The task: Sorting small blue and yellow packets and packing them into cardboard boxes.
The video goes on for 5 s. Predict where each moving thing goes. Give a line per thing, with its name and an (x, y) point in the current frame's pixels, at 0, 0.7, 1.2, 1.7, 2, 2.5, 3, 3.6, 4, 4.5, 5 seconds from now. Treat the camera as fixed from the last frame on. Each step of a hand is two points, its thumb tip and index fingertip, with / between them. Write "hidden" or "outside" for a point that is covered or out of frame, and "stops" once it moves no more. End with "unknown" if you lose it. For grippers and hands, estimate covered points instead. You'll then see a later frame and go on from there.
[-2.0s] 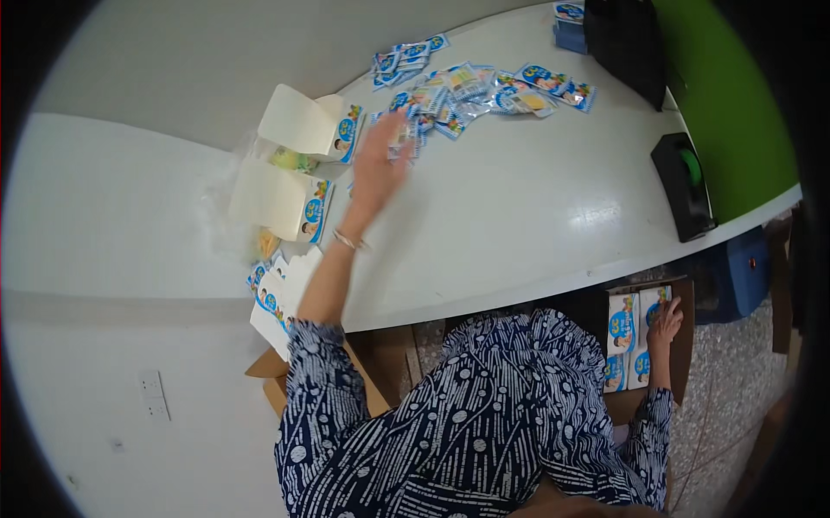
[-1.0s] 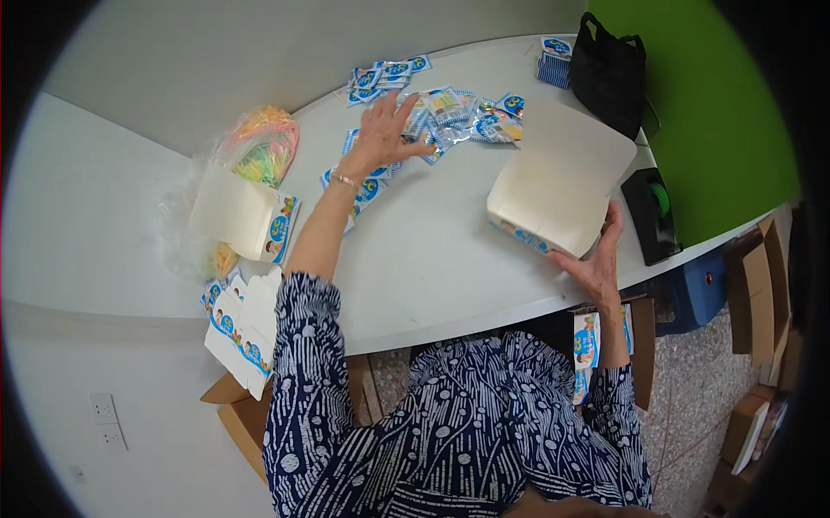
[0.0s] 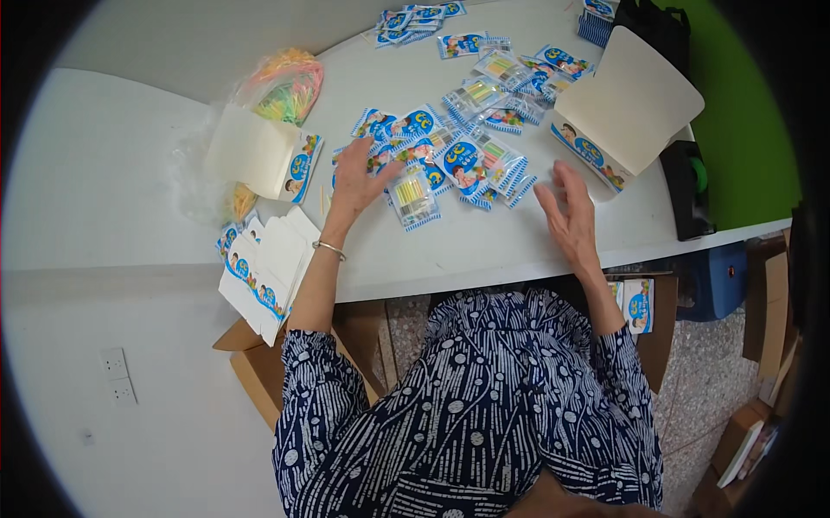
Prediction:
stack of blue and yellow packets: (482, 168) (486, 168) (489, 169) (486, 178) (490, 169) (499, 177) (505, 181) (501, 190) (509, 197) (511, 202) (513, 208)
left hand: (407, 170)/(375, 135) (489, 198)/(475, 180) (485, 168)/(469, 167) (465, 188)/(473, 166) (495, 181)/(491, 169) (502, 204)/(489, 163) (503, 216)/(498, 160) (493, 221)/(480, 166) (504, 219)/(500, 176) (497, 192)/(487, 190) (493, 224)/(495, 201)
right hand: (540, 189)/(555, 165) (499, 171)/(516, 159) (493, 198)/(504, 179) (479, 217)/(496, 196) (464, 245)/(480, 200) (518, 206)/(532, 176) (522, 189)/(528, 159) (515, 218)/(519, 170) (518, 215)/(522, 171) (523, 216)/(518, 182) (522, 222)/(519, 193)

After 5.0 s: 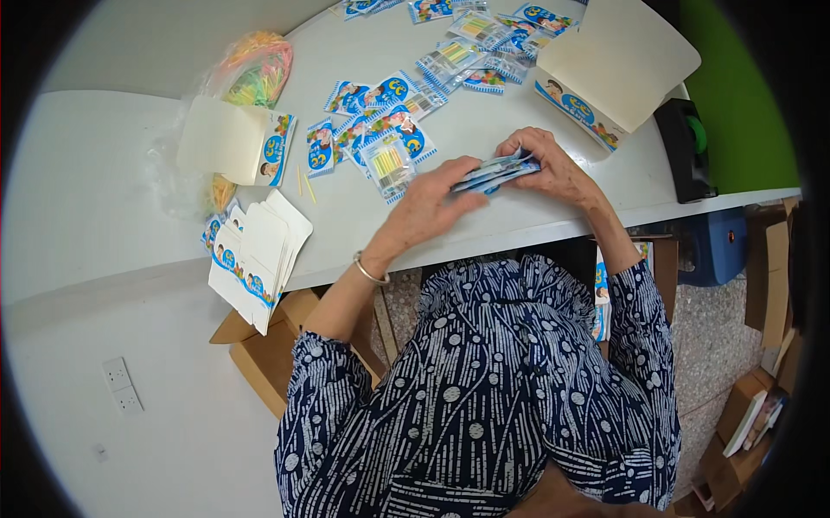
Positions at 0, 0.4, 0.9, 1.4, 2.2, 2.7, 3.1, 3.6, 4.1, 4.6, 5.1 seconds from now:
clear-backed packet of yellow sticks: (389, 166) (389, 166) (387, 174) (407, 127) (489, 141) hidden hidden hidden hidden hidden hidden
small blue printed packet: hidden hidden hidden hidden (389, 129) (389, 129) (393, 132) (373, 182) stops
small blue printed packet: (390, 91) (390, 91) (390, 91) (390, 91) (390, 91) (390, 91) (390, 91) (388, 87) (425, 118) hidden hidden
left hand: (477, 191)/(477, 167) (459, 184)/(439, 158) (390, 172)/(369, 158) (409, 139)/(385, 117) (487, 148)/(479, 121) (477, 146)/(479, 132) (396, 129)/(370, 97) (385, 90)/(376, 77) (423, 116)/(414, 86) (477, 147)/(471, 128) (374, 174)/(348, 153)
right hand: (508, 186)/(503, 156) (510, 190)/(506, 168) (506, 193)/(504, 173) (504, 195)/(500, 171) (501, 189)/(504, 165) (501, 187)/(502, 130) (501, 191)/(496, 154) (501, 191)/(497, 152) (499, 190)/(496, 151) (501, 192)/(500, 127) (504, 196)/(494, 143)

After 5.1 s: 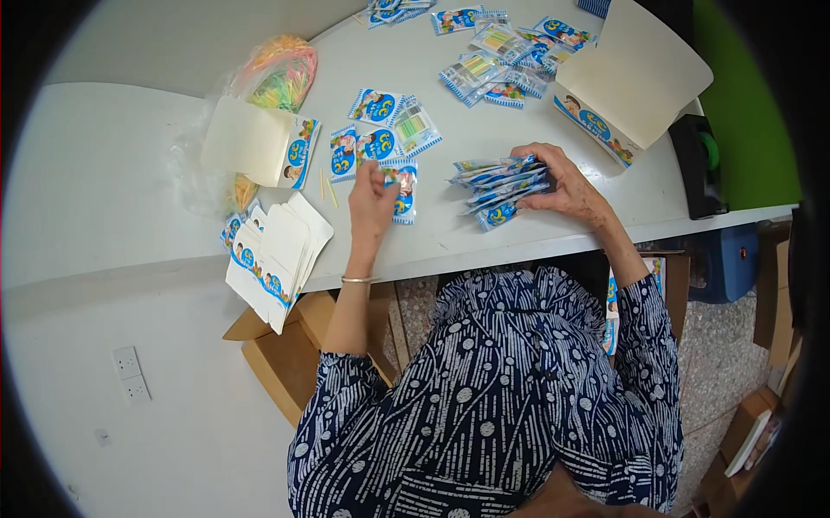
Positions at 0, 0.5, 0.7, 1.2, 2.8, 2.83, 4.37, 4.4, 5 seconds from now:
small blue printed packet: (375, 106) (392, 100) (432, 93) (423, 99) (449, 105) stops
small blue printed packet: (399, 192) (432, 125) (464, 131) (469, 136) hidden hidden hidden hidden hidden
left hand: (396, 181)/(371, 159) (434, 127)/(423, 104) (458, 142)/(452, 108) (465, 150)/(447, 109) (458, 162)/(464, 131) (457, 163)/(465, 132) (487, 228)/(493, 207) stops

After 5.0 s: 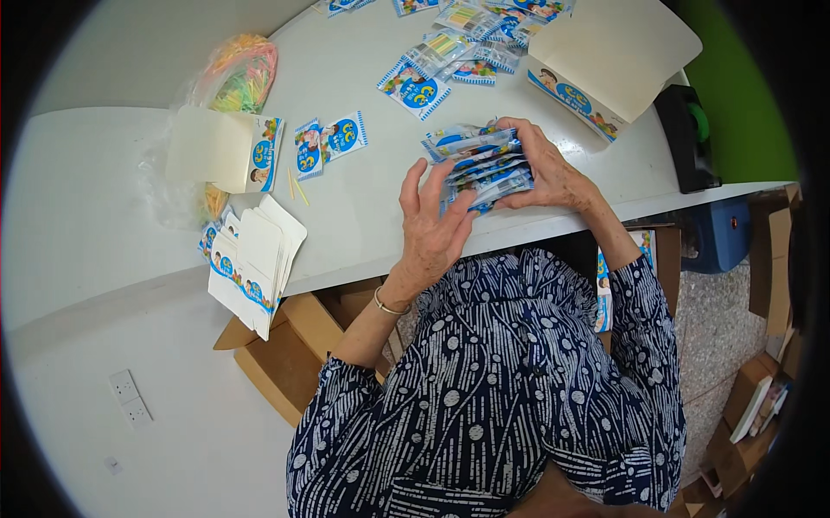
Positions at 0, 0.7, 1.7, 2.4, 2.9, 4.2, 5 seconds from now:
small blue printed packet: (309, 149) (309, 149) (309, 149) (309, 149) (309, 149) hidden (478, 114)
left hand: (465, 215)/(473, 196) (466, 219)/(471, 196) (475, 215)/(473, 173) (473, 196)/(468, 146) (446, 98)/(405, 77) (319, 153)/(324, 124) (468, 128)/(472, 110)
right hand: (500, 208)/(496, 121) (501, 209)/(497, 124) (504, 207)/(497, 132) (507, 205)/(502, 144) (506, 202)/(498, 148) (505, 202)/(497, 149) (500, 203)/(500, 121)

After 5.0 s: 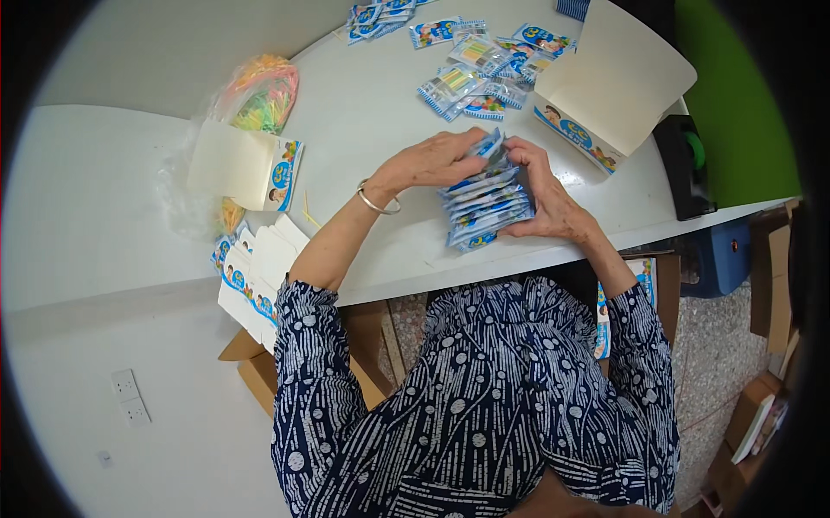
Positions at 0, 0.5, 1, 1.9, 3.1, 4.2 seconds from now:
open white and blue cardboard box: (611, 93) (611, 93) (611, 93) (611, 93) (595, 104) (591, 102)
stack of blue and yellow packets: (486, 198) (482, 201) (482, 199) (495, 190) (579, 119) (562, 120)
left hand: (478, 161)/(482, 144) (473, 102)/(458, 93) (445, 115)/(447, 106) (490, 228)/(485, 150) (596, 135)/(568, 83) (587, 155)/(590, 112)
right hand: (505, 233)/(508, 155) (502, 238)/(514, 145) (502, 237)/(511, 145) (539, 202)/(568, 125) (611, 151)/(620, 160) (622, 138)/(616, 158)

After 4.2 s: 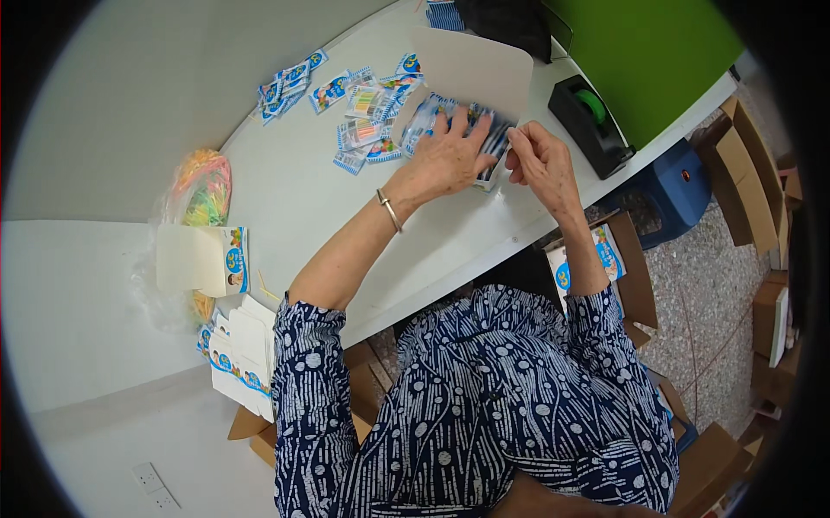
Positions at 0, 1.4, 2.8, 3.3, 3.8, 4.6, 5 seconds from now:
open white and blue cardboard box: (466, 110) (515, 100) stops
stack of blue and yellow packets: (453, 136) (509, 122) stops
small bunch of blue packets: (285, 92) (285, 92) (275, 106) (311, 156) (328, 156) hidden hidden
small blue printed packet: hidden (417, 95) (418, 176) (418, 176) (418, 176) (418, 176) (417, 185)
left hand: (487, 158)/(480, 117) (414, 117)/(390, 82) (327, 65)/(311, 65) (339, 116)/(331, 109) (314, 111)/(305, 103) (347, 208)/(339, 167) (371, 226)/(357, 171)
right hand: (509, 129)/(512, 151) (569, 114)/(571, 132) (476, 262)/(480, 245) (476, 246)/(476, 236) (480, 237)/(478, 231) (452, 185)/(458, 152) (444, 190)/(432, 163)

